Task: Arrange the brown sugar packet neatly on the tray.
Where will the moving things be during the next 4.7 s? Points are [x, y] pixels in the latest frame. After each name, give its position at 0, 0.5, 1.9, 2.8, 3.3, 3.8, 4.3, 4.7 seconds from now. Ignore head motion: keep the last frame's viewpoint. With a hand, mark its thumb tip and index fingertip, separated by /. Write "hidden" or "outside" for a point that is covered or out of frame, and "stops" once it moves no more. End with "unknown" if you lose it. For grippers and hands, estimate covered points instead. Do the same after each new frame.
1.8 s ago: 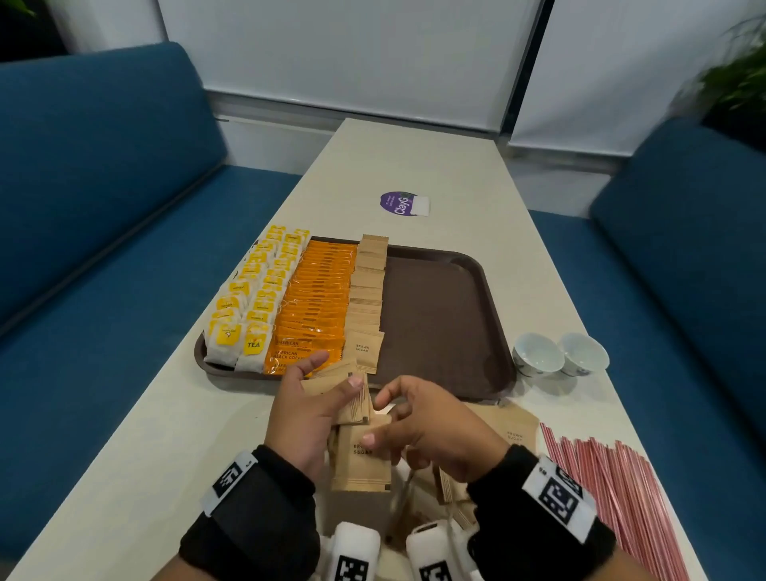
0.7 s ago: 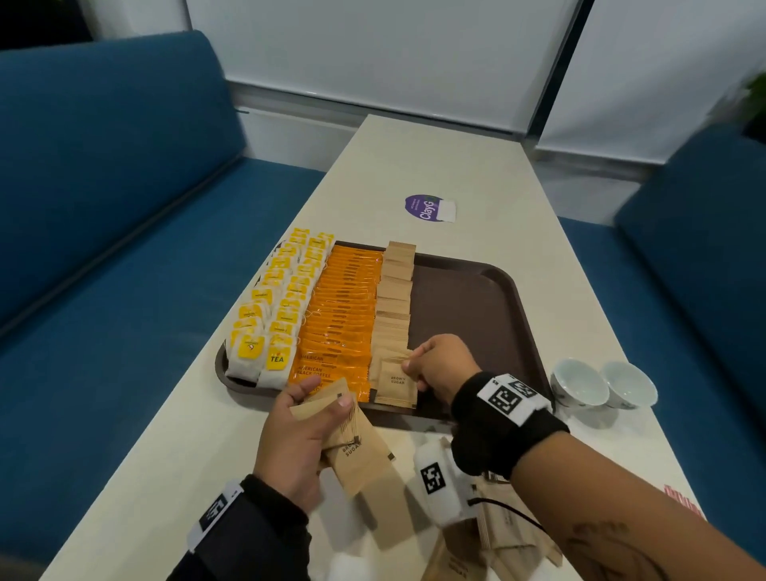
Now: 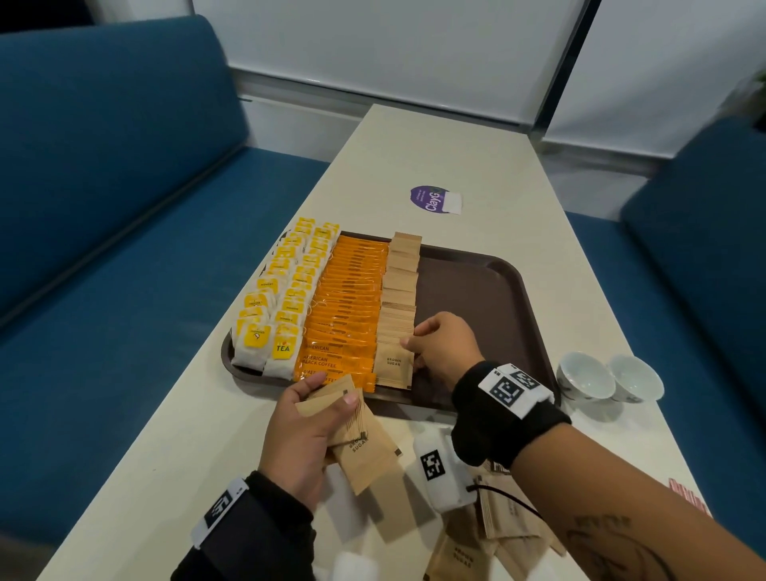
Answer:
small stack of brown sugar packets: [335, 410] [351, 406] [349, 415] [437, 448] [423, 463] [414, 431] [384, 359] [377, 367]
brown sugar packet: [365, 454] [401, 465] [392, 371] [399, 367] [399, 367] [399, 367] hidden hidden
brown sugar packet: hidden hidden hidden [492, 394] [465, 426] [474, 364] [443, 251] [433, 251]
left hand: [354, 392]/[326, 365] [371, 390]/[343, 359] [346, 404]/[347, 367] [443, 438]/[437, 391] [440, 430]/[433, 428] [427, 401]/[430, 401] [385, 352]/[393, 327] [382, 366]/[385, 334]
right hand: [401, 337]/[412, 331] [407, 457]/[415, 417] [403, 364]/[420, 349] [479, 403]/[470, 400] [461, 415]/[464, 410] [469, 364]/[477, 366] [450, 258]/[453, 253] [441, 257]/[445, 255]

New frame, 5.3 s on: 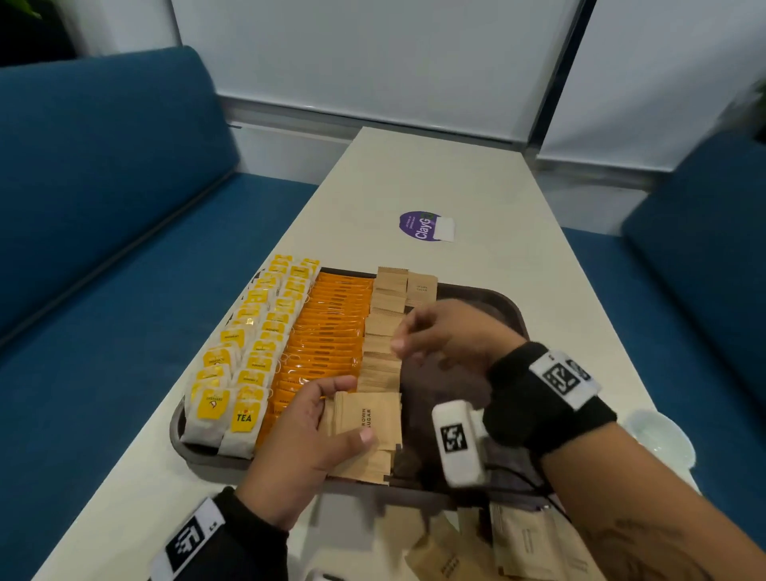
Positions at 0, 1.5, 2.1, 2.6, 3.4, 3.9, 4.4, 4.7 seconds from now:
small stack of brown sugar packets: [363, 441] [343, 429] [371, 447] [356, 439] [347, 428] [352, 432] [373, 460] [366, 467]
brown sugar packet: [366, 420] [418, 292] [422, 300] [422, 300] hidden hidden hidden hidden
brown sugar packet: hidden [340, 420] [379, 443] [398, 443] [423, 297] [419, 297] [422, 309] [422, 309]
brown sugar packet: hidden hidden hidden hidden [347, 425] [352, 429] [383, 449] [391, 463]
left hand: [372, 439]/[359, 385] [342, 413]/[337, 380] [382, 429]/[366, 390] [377, 449]/[366, 400] [353, 424]/[346, 382] [360, 429]/[346, 381] [388, 449]/[369, 404] [391, 463]/[374, 420]
right hand: [389, 347]/[395, 343] [425, 294]/[433, 295] [380, 434]/[387, 401] [399, 439]/[397, 425] [432, 298]/[431, 295] [427, 299]/[437, 306] [390, 402]/[402, 410] [394, 467]/[407, 461]

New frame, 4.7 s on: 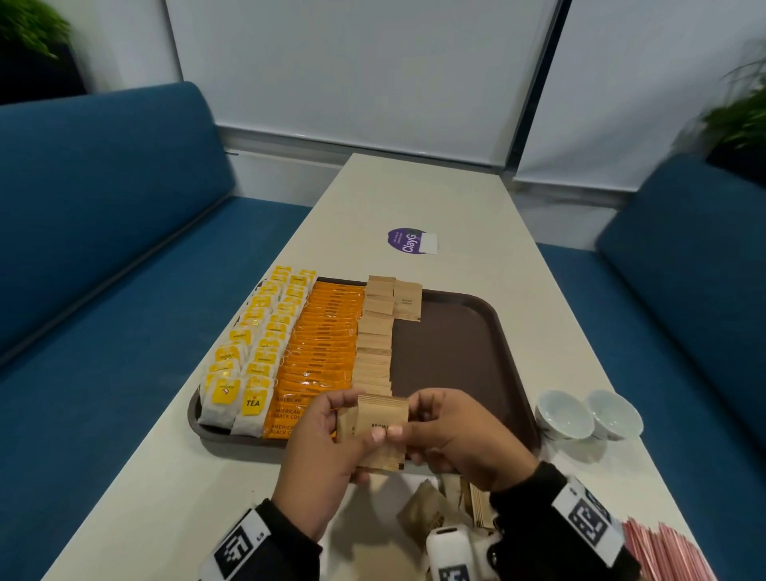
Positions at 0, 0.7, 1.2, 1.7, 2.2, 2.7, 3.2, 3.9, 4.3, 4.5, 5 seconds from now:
small stack of brown sugar packets: [361, 434] [352, 416] [352, 420] [364, 420] hidden hidden hidden hidden hidden hidden hidden
brown sugar packet: [382, 429] [416, 304] [407, 307] [407, 306] [407, 306] hidden hidden hidden hidden hidden hidden
brown sugar packet: hidden [352, 413] [352, 418] [364, 419] [388, 422] [412, 313] stops
large bunch of brown sugar packets: [449, 509] [449, 509] [449, 509] [449, 509] [449, 509] [449, 509] [449, 509] [488, 567] [473, 570] [471, 565] [464, 551]
left hand: [382, 430]/[367, 395] [350, 412]/[344, 377] [351, 418]/[344, 381] [358, 421]/[354, 375] [378, 433]/[373, 386] [372, 421]/[372, 401] [365, 407]/[367, 387] outside/[438, 475] outside/[458, 483] outside/[448, 481] outside/[436, 461]
right hand: [385, 432]/[396, 426] [423, 301]/[428, 313] [410, 306]/[423, 313] [411, 330]/[412, 331] [395, 419]/[401, 420] [421, 316]/[421, 316] [412, 311]/[416, 317] [501, 528]/[509, 465] outside/[484, 519] outside/[492, 505] outside/[485, 480]

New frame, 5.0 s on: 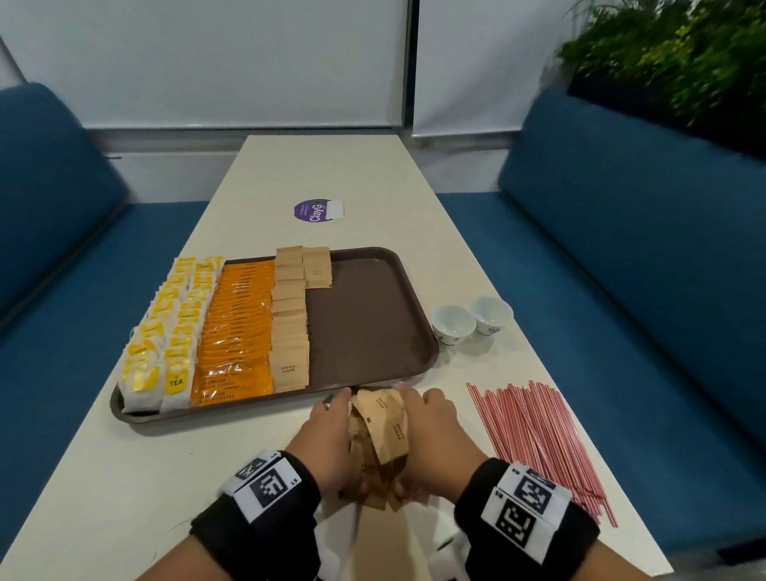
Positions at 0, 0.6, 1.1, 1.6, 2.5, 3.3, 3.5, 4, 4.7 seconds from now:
large bunch of brown sugar packets: [381, 441] [384, 439] [375, 436] [371, 425] [355, 398] [326, 372] [318, 364] [312, 374] [300, 397]
brown sugar packet: hidden hidden hidden hidden hidden hidden [313, 337] [315, 362] [310, 373]
brown sugar packet: hidden hidden hidden hidden hidden hidden [272, 343] [274, 354] [267, 367]
left hand: [374, 477]/[353, 385] [388, 482]/[358, 423] [398, 424]/[367, 387] [387, 445]/[378, 408] [365, 411]/[348, 375] [341, 371]/[339, 347] [317, 354]/[304, 330] [316, 380]/[299, 352] [313, 395]/[290, 361]
right hand: [392, 483]/[394, 387] [388, 475]/[382, 406] [384, 457]/[378, 403] [373, 454]/[380, 384] [364, 433]/[370, 370] [325, 364]/[352, 313] [322, 452]/[354, 340] [329, 422]/[346, 377] [331, 368]/[337, 374]

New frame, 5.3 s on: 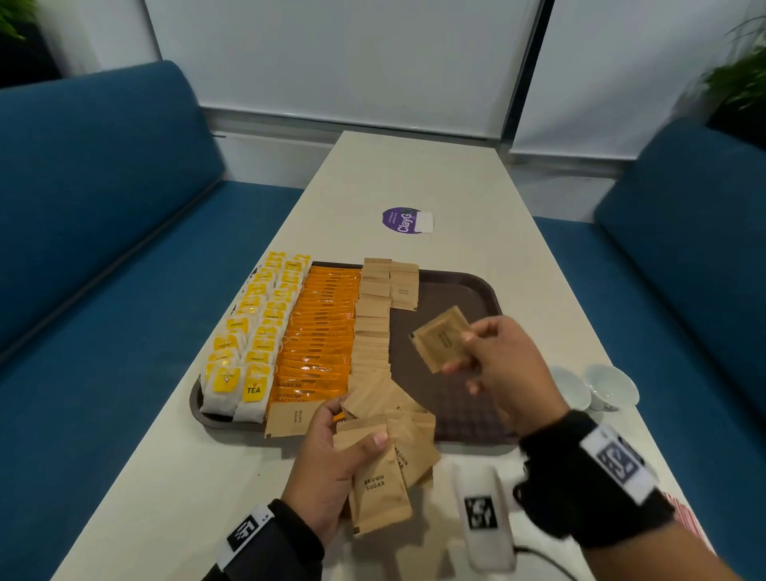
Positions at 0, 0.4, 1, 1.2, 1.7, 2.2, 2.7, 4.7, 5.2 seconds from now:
large bunch of brown sugar packets: [383, 449] [354, 427] [314, 428] [272, 420] [204, 466] [217, 459] [347, 410] hidden [343, 424]
brown sugar packet: [442, 339] [417, 295] [402, 294] [402, 296] [402, 302] [402, 302] [402, 302] hidden hidden
brown sugar packet: [294, 418] [294, 418] [290, 418] [288, 419] [284, 419] [336, 389] [393, 355] [406, 306] [403, 302]
left hand: [389, 445]/[368, 394] [358, 428]/[343, 380] [315, 426]/[306, 381] [281, 421]/[269, 373] [211, 454]/[196, 417] [210, 444]/[217, 418] [350, 427]/[354, 367] unknown
right hand: [466, 332]/[466, 333] [421, 288]/[424, 277] [411, 289]/[420, 285] [378, 299]/[387, 283] [290, 454]/[285, 403] [317, 407]/[304, 411] [408, 371]/[405, 371] [420, 307]/[419, 309] [418, 295]/[420, 300]

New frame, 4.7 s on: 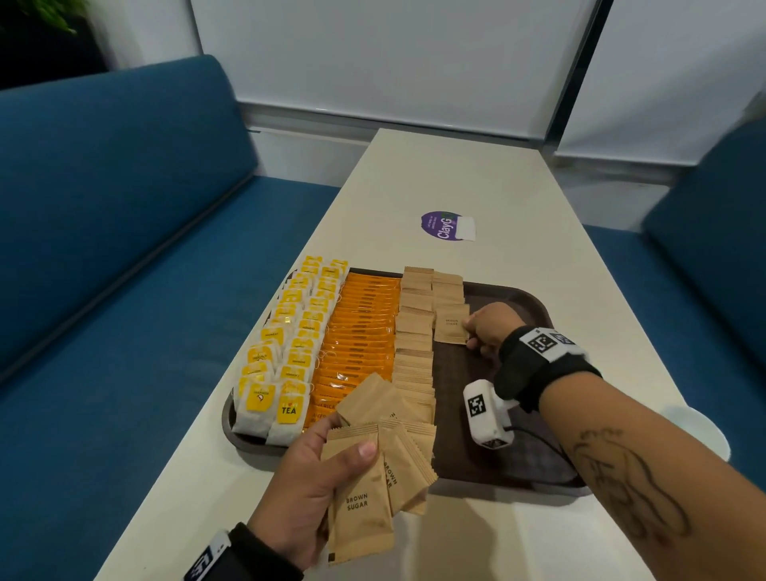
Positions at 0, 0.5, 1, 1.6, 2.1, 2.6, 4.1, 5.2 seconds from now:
large bunch of brown sugar packets: hidden [389, 463] [445, 506] [437, 500] [411, 474] [413, 465] [424, 493] [432, 495]
brown sugar packet: hidden hidden [448, 442] [473, 454] [473, 366] [451, 326] hidden hidden
brown sugar packet: hidden hidden hidden [438, 435] [432, 421] [430, 411] [466, 333] [468, 346]
right hand: [465, 324]/[465, 327] [464, 311]/[465, 317] [449, 449]/[467, 447] [464, 431]/[454, 426] [481, 339]/[479, 336] [464, 313]/[460, 318] [478, 329]/[473, 339] [470, 422]/[491, 426]

